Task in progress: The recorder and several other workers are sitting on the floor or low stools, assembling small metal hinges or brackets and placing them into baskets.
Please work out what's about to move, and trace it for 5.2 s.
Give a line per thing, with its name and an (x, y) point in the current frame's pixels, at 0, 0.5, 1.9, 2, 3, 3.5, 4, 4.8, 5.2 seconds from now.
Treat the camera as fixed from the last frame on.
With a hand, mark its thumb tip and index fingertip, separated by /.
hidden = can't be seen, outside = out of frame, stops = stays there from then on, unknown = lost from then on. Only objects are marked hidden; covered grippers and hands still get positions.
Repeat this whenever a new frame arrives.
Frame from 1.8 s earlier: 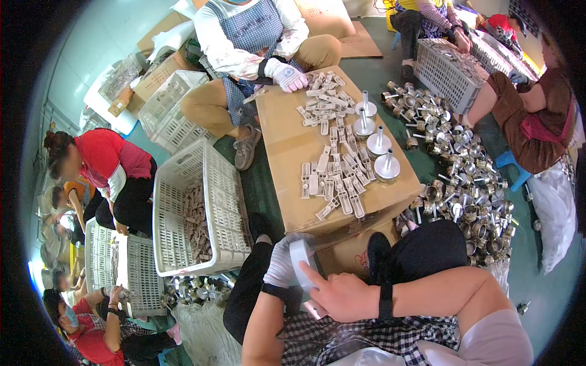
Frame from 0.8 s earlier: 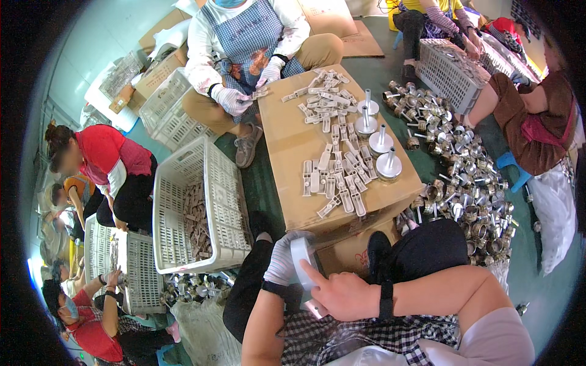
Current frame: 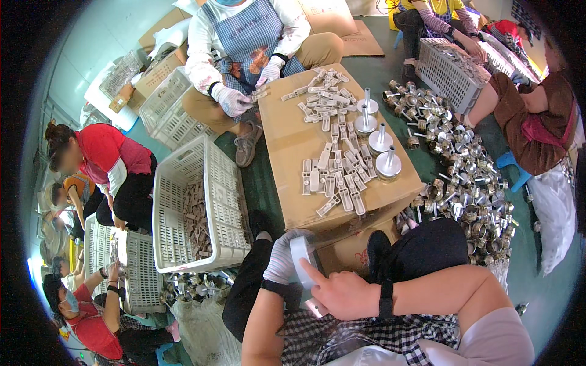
left hand: (310, 254)/(309, 239) (308, 249)/(308, 238) (305, 242)/(309, 235) (302, 239)/(308, 235) (301, 240)/(308, 238) (303, 243)/(309, 237) (301, 242)/(309, 239) (301, 240)/(309, 237) (308, 249)/(310, 237)

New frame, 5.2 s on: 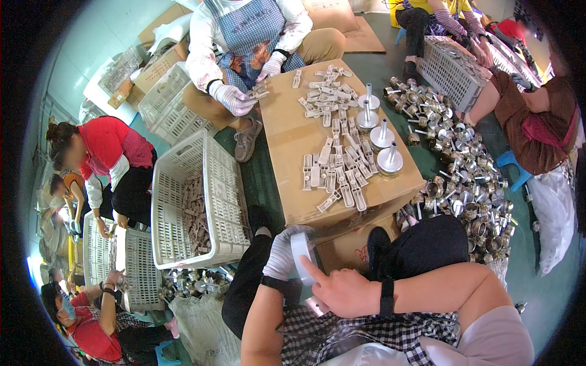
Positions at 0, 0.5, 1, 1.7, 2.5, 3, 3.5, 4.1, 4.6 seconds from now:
left hand: (307, 246)/(309, 234) (304, 242)/(307, 232) (302, 239)/(309, 235) (304, 241)/(309, 234) (303, 239)/(310, 235) (300, 238)/(308, 235) stops

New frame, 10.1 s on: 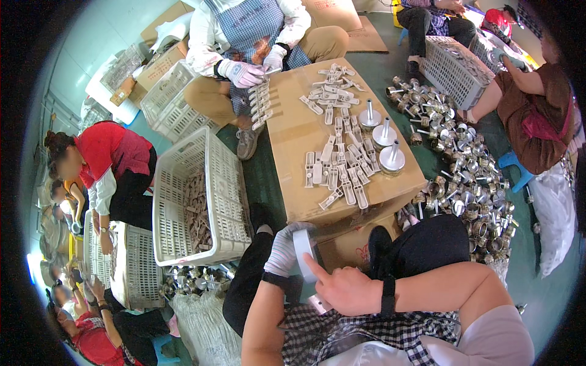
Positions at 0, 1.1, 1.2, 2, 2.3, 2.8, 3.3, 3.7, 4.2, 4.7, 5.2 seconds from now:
stack of metal hinges: (320, 303) (321, 303) (321, 303) (323, 273) (323, 268) (321, 275) (319, 278) stops
left hand: (301, 231)/(309, 228) (301, 231)/(309, 230) (300, 230)/(309, 229) (305, 236)/(310, 228) (310, 239)/(311, 228) (304, 232)/(311, 228) (309, 240)/(310, 229) (311, 244)/(310, 231) (303, 236)/(308, 230) (309, 241)/(309, 229) (312, 237)/(312, 225)
right hand: (330, 300)/(336, 291) (330, 300)/(337, 290) (330, 299)/(337, 290) (321, 282)/(329, 273) (312, 283)/(317, 281) (310, 290)/(309, 285) (310, 295)/(312, 286) (309, 299)/(310, 287) (309, 300)/(309, 288) (312, 302)/(309, 287) (311, 299)/(309, 281)

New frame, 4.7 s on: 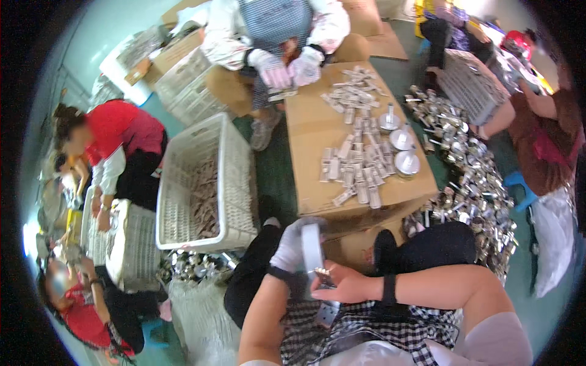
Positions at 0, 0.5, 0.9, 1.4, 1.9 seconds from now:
stack of metal hinges: (325, 279) (327, 277) (325, 278) (325, 279) (326, 291)
right hand: (316, 297)/(315, 283) (316, 294)/(315, 276) (315, 295)/(315, 289) (315, 296)/(317, 291) (323, 306)/(329, 298)

